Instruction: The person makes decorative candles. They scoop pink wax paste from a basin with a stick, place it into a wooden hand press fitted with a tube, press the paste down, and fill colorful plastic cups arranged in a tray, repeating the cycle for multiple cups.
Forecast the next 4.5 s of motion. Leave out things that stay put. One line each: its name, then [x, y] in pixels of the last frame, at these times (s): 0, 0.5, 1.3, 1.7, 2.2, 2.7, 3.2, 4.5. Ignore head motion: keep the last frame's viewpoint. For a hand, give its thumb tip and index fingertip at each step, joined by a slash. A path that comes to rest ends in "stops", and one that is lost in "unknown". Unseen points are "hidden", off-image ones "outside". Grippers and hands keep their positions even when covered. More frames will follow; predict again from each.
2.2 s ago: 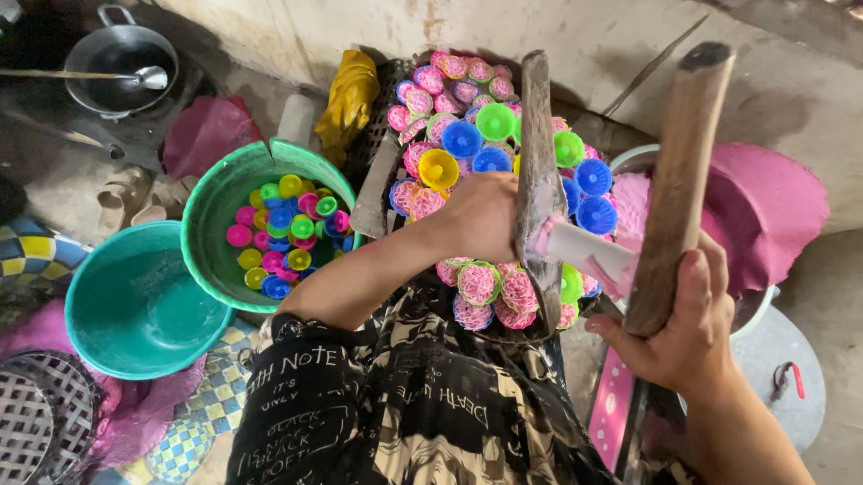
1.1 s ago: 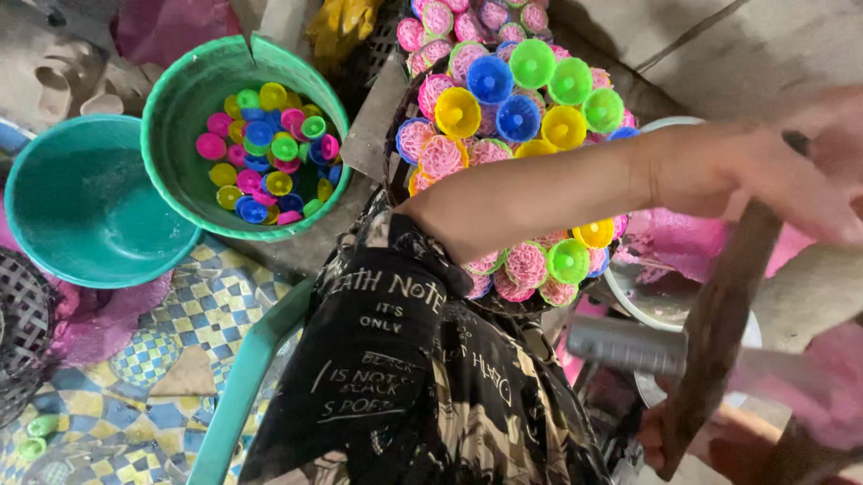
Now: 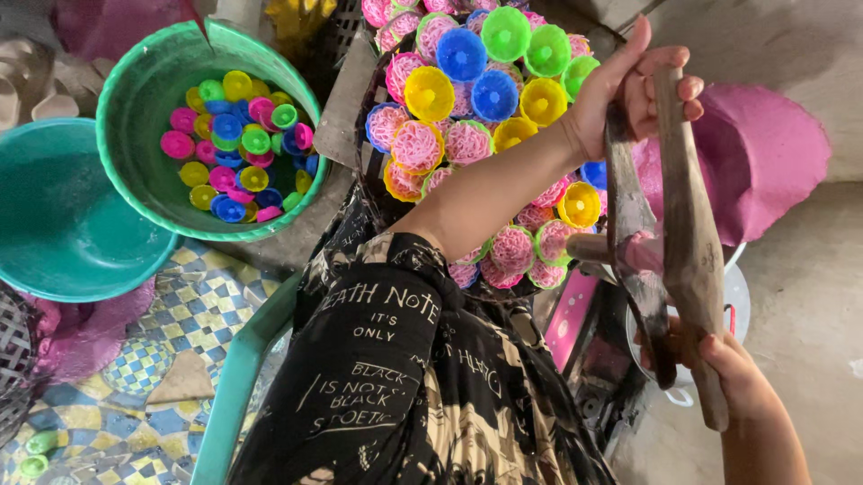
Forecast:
wooden press handle with metal tube: [634, 249] [618, 245] [664, 239] [567, 234] [539, 250] [531, 233] [596, 249] [631, 217]
wooden plunger handle with white piston: [692, 249] [668, 245] [752, 235] [625, 221] [588, 241] [578, 223] [661, 236] [668, 211]
left hand: [632, 25]/[682, 58] [628, 14]/[664, 63] outside/[804, 34] outside/[620, 12] [480, 24]/[566, 44] [472, 1]/[556, 26] outside/[698, 2] outside/[682, 19]
right hand: [712, 340]/[652, 321] [678, 339]/[652, 306] [785, 346]/[655, 286] [669, 315]/[590, 291] [638, 327]/[607, 320] [628, 312]/[591, 297] [717, 355]/[612, 311] [694, 267]/[666, 290]

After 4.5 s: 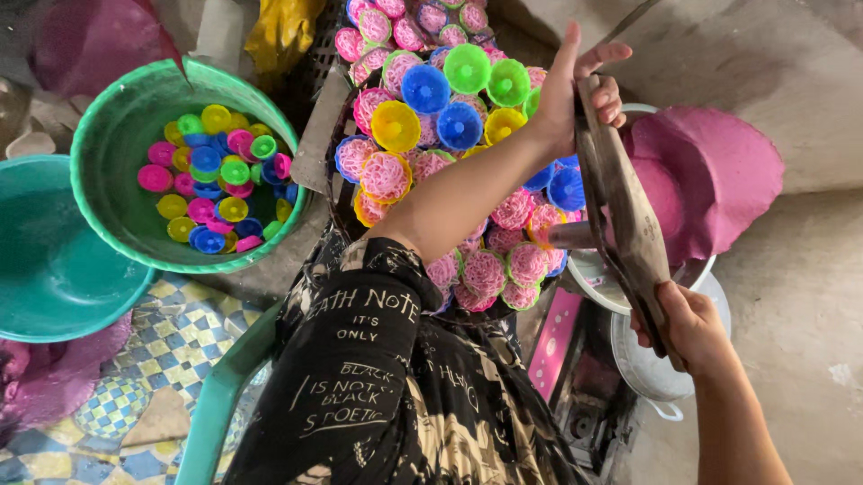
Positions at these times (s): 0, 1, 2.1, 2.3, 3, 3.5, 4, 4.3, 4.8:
wooden press handle with metal tube: [600, 236] [619, 199] [609, 246] [545, 89] [544, 78] [622, 155] [518, 66] [566, 81] [545, 100]
wooden plunger handle with white piston: [634, 229] [650, 200] [677, 341] [675, 316] [698, 292] [752, 240] [613, 146] [642, 160] [630, 175]
wooden scooping stick: hidden hidden hidden hidden hidden hidden [604, 247] [637, 252] [595, 219]
left hand: [570, 25]/[631, 52] outside/[659, 17] [554, 240]/[564, 235] [605, 159]/[607, 142] [619, 80]/[617, 100] [645, 184]/[667, 152] [561, 117]/[559, 75] [593, 134]/[581, 98] [567, 153]/[570, 117]
right hand: [665, 282]/[640, 306] [655, 271]/[626, 279] [779, 304]/[774, 304] [791, 282]/[791, 286] [760, 251]/outside outside [593, 249]/[592, 240] [609, 244]/[601, 238] [574, 209]/[566, 195]

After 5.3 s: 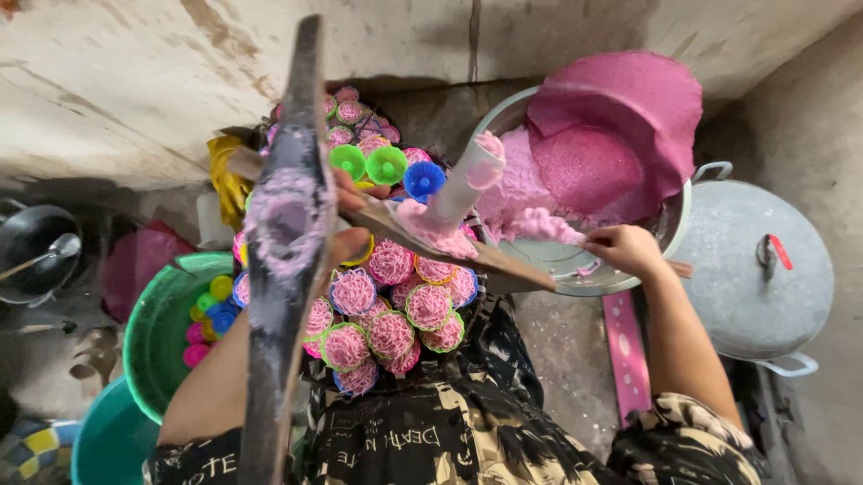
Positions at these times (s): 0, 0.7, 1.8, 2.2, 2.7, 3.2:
wooden press handle with metal tube: [289, 236] [550, 271] [571, 222] [541, 194] [549, 209] [551, 228]
wooden plunger handle with white piston: [431, 236] [529, 248] [534, 246] [520, 228] [522, 230] [526, 232]
wooden scooping stick: [614, 248] [819, 231] [766, 237] [830, 235] [808, 241] [686, 275]
left hand: [368, 240]/[357, 212] [541, 254]/[555, 232] [562, 221]/[557, 201] [531, 182]/[531, 166] [533, 194]/[536, 176] [543, 208]/[548, 184]
right hand: [587, 248]/[588, 241] [734, 261]/[721, 220] [641, 238]/[656, 231] [722, 216]/[756, 203] [702, 245]/[727, 213] [593, 260]/[589, 259]

